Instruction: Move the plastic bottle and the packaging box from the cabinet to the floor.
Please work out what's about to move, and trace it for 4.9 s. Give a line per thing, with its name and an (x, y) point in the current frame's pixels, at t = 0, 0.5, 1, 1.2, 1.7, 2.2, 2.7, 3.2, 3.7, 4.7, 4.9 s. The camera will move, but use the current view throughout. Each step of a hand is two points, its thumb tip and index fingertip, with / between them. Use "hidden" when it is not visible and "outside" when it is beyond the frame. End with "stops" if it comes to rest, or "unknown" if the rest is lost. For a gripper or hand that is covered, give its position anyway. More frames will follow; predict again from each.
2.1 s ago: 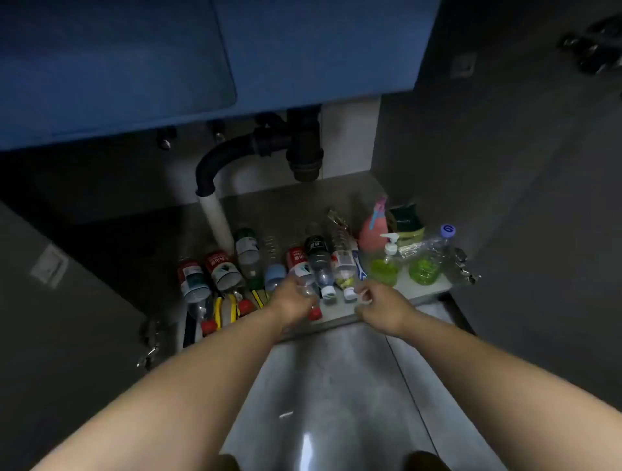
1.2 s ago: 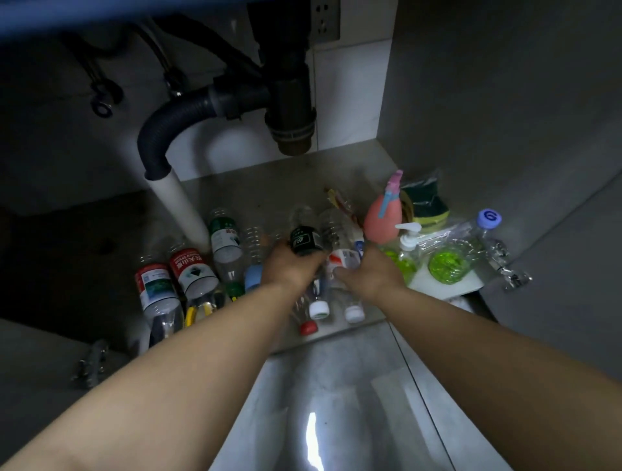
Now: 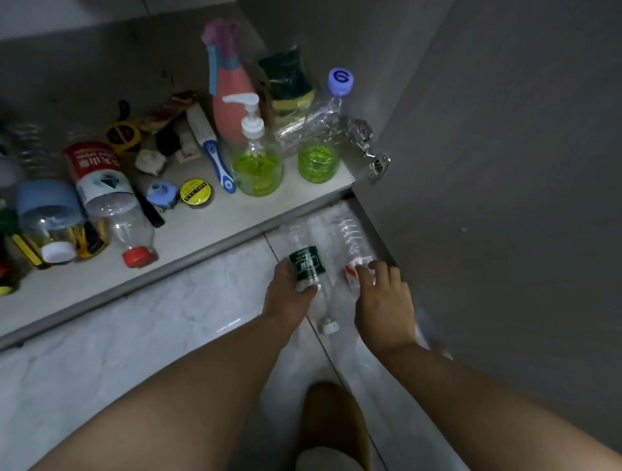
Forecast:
clear bottle with dark green label and white cap: (309, 272) (335, 249) (333, 256) stops
clear bottle with white and orange label: (358, 264) (351, 230) stops
red-label water bottle with red cap: (109, 194) (109, 194) (109, 194) (109, 194) (79, 183) (34, 156) (158, 258) (297, 287) (315, 260) (309, 279) (309, 279)
red and yellow snack package: (168, 111) (168, 111) (168, 111) (168, 111) (145, 111) (118, 96) (251, 209) (345, 289) (355, 255) stops
left hand: (318, 284)/(296, 256) (326, 283)/(327, 253) (127, 217)/(129, 195) (120, 192)/(76, 143) (139, 175)/(71, 116) (96, 148)/outside (204, 249)/(159, 167) (313, 282)/(291, 274) (319, 270)/(315, 249) outside outside
right hand: (372, 302)/(362, 270) (353, 303)/(358, 260) (253, 265)/(239, 266) (204, 223)/(185, 221) (145, 121)/(134, 107) (152, 104)/(134, 97) (273, 210)/(294, 237) (367, 298)/(368, 287) (367, 269)/(371, 259) (104, 277)/(105, 277) (41, 235)/(51, 225)

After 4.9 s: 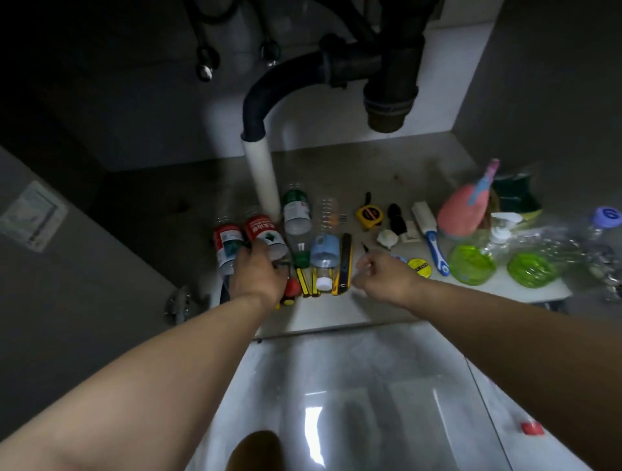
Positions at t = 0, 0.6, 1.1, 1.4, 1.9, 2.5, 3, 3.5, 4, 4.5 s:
green and white label bottle with green cap: (297, 218) (301, 215) (322, 201) (492, 303) (484, 364) (492, 364) (493, 378) stops
clear bottle with light blue label: (327, 247) (329, 237) (415, 262) (520, 373) (540, 380) (548, 378) hidden hidden hidden (558, 382)
red-capped bottle with landscape picture label: (229, 251) (229, 251) (229, 251) (229, 251) (229, 251) (229, 251) (229, 251) (229, 251) (236, 256) (363, 262)
large red-label water bottle with red cap: (269, 241) (269, 241) (269, 241) (269, 241) (269, 241) (269, 241) (269, 241) (269, 241) (269, 244) (410, 252)
left hand: (283, 265)/(267, 245) (302, 218)/(295, 196) (343, 217)/(314, 189) (502, 333)/(506, 278) (510, 385)/(475, 349) (501, 391)/(493, 353) (394, 344)/(397, 336) (245, 266)/(219, 240) (250, 260)/(227, 256) (375, 277)/(355, 252)
right hand: (350, 279)/(355, 274) (315, 239)/(329, 247) (413, 274)/(417, 266) (518, 383)/(522, 371) (537, 391)/(571, 371) (548, 387)/(588, 370) (486, 361)/(488, 353) (309, 287)/(317, 266) (264, 272)/(291, 255) (430, 277)/(425, 273)

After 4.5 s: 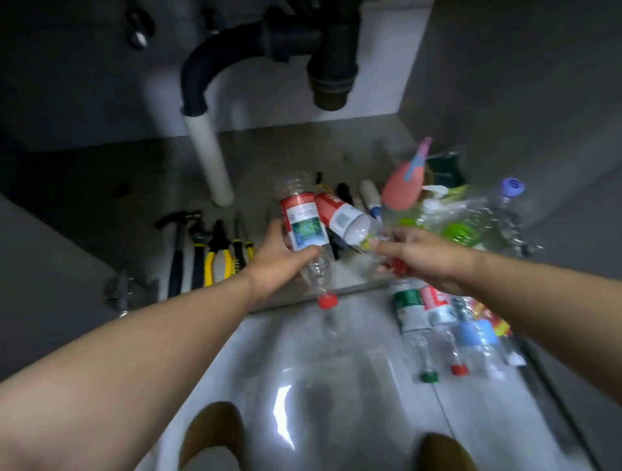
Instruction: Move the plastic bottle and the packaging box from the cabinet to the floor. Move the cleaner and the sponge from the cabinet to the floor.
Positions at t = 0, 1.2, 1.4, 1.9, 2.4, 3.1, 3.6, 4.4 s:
red-capped bottle with landscape picture label: (307, 235) (390, 323) (391, 323) (397, 322) stops
large red-label water bottle with red cap: (350, 223) (444, 312) (443, 311) (447, 313) (448, 321) stops
purple-capped bottle of green cleaner: (478, 218) (478, 218) (478, 218) (478, 218) (478, 218) (478, 218) (443, 257) (364, 262)
pump bottle of green soap: (420, 216) (420, 216) (420, 216) (420, 216) (420, 216) (420, 216) (420, 216) (426, 238)
left hand: (318, 247)/(299, 226) (397, 335)/(386, 312) (394, 333)/(379, 303) (405, 346)/(400, 313) (380, 326)/(377, 299) (355, 275)/(363, 269) (451, 301)/(428, 223) (402, 280)/(376, 252)
right hand: (365, 244)/(363, 241) (449, 352)/(465, 318) (450, 356)/(460, 316) (443, 358)/(449, 314) (473, 347)/(452, 311) (492, 209)/(496, 180) (460, 212)/(469, 210) (463, 202)/(458, 209)

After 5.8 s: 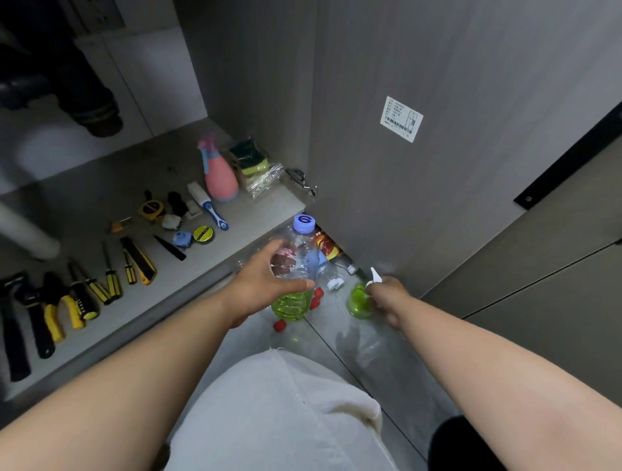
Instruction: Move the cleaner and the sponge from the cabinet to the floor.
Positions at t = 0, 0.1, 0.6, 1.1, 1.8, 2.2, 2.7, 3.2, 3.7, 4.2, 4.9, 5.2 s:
purple-capped bottle of green cleaner: (295, 272) (297, 275) (311, 287) (345, 309) (340, 308) stops
pink spray bottle: (219, 175) (219, 175) (219, 175) (219, 175) (219, 175) (219, 175) (218, 181) (237, 220) (362, 327) (381, 326) stops
left hand: (314, 286)/(301, 248) (316, 290)/(303, 250) (319, 297)/(306, 253) (254, 280)/(254, 271) (210, 237)/(210, 230) (194, 224)/(196, 218) (197, 225)/(190, 216) (243, 235)/(223, 213) (283, 300)/(286, 284) (276, 292)/(279, 285) (220, 226)/(226, 223) (211, 225)/(215, 220)
right hand: (369, 295)/(369, 285) (369, 292)/(369, 281) (316, 280)/(322, 265) (339, 309)/(351, 297) (277, 231)/(276, 198) (221, 165)/(209, 137) (199, 155)/(198, 150) (223, 179)/(227, 180) (366, 297)/(375, 286) (383, 306)/(397, 303) (246, 172)/(252, 191) (257, 184)/(259, 184)

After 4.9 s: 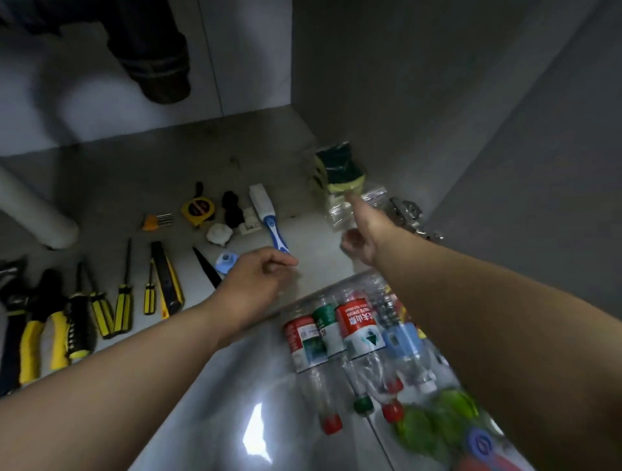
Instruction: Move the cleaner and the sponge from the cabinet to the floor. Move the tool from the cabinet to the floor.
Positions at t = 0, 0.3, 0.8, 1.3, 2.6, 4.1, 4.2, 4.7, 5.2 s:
bag of green and yellow sponges: (342, 180) (339, 180) (332, 208) (329, 308) outside outside stops
blue and white brush: (269, 219) (269, 219) (269, 219) (269, 219) (269, 219) (264, 222) (266, 221) (291, 252) (262, 420)
yellow-labelled tape roll: (256, 261) (256, 261) (256, 261) (256, 261) (256, 261) (256, 261) (256, 261) (265, 272) (220, 420)
left hand: (288, 267)/(299, 265) (274, 258)/(282, 254) (327, 193)/(338, 211) (312, 326)/(300, 289) (256, 454)/(261, 424) (204, 321)/(223, 276) (217, 304)/(233, 261) (256, 285)/(261, 254) (223, 444)/(232, 393)
right hand: (341, 191)/(339, 219) (343, 207)/(345, 207) (345, 246)/(337, 239) (377, 308)/(362, 286) outside (273, 280)/(265, 254) (275, 269)/(264, 245) (284, 278)/(297, 252) (246, 442)/(265, 439)

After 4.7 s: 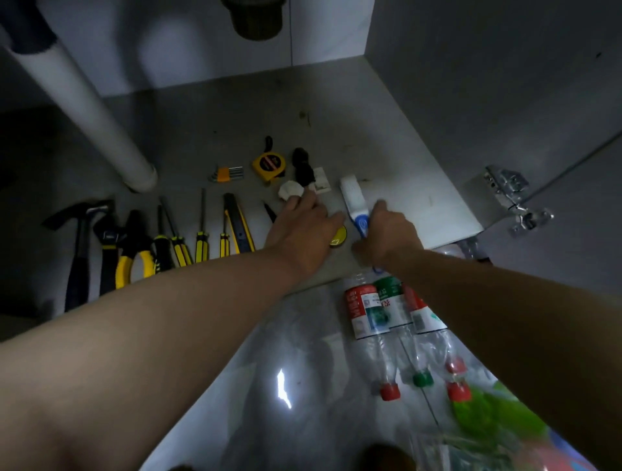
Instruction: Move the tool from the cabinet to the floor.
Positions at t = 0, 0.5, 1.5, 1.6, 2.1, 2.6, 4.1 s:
blue and white brush: (360, 218) (325, 376) (282, 354) stops
yellow-labelled tape roll: (336, 235) (292, 369) (235, 338) (229, 335) stops
small round blue fitting: (300, 221) (300, 221) (300, 221) (300, 220) (323, 291) (320, 333) (308, 318)
small round white fitting: (291, 191) (291, 191) (291, 191) (291, 191) (289, 255) (288, 343) (189, 349)
short black tool: (302, 166) (302, 166) (302, 166) (302, 166) (302, 166) (302, 166) (322, 191)
left hand: (328, 246)/(335, 216) (296, 391)/(302, 347) (264, 289)/(272, 277) (260, 233)/(270, 211) (293, 203)/(305, 189) (289, 373)/(312, 353) (273, 189)/(279, 152)
right hand: (355, 243)/(370, 218) (312, 393)/(330, 394) (292, 221)/(302, 178) (294, 222)/(308, 193) (311, 307)/(322, 286) (317, 337)/(325, 324) (313, 204)/(321, 189)

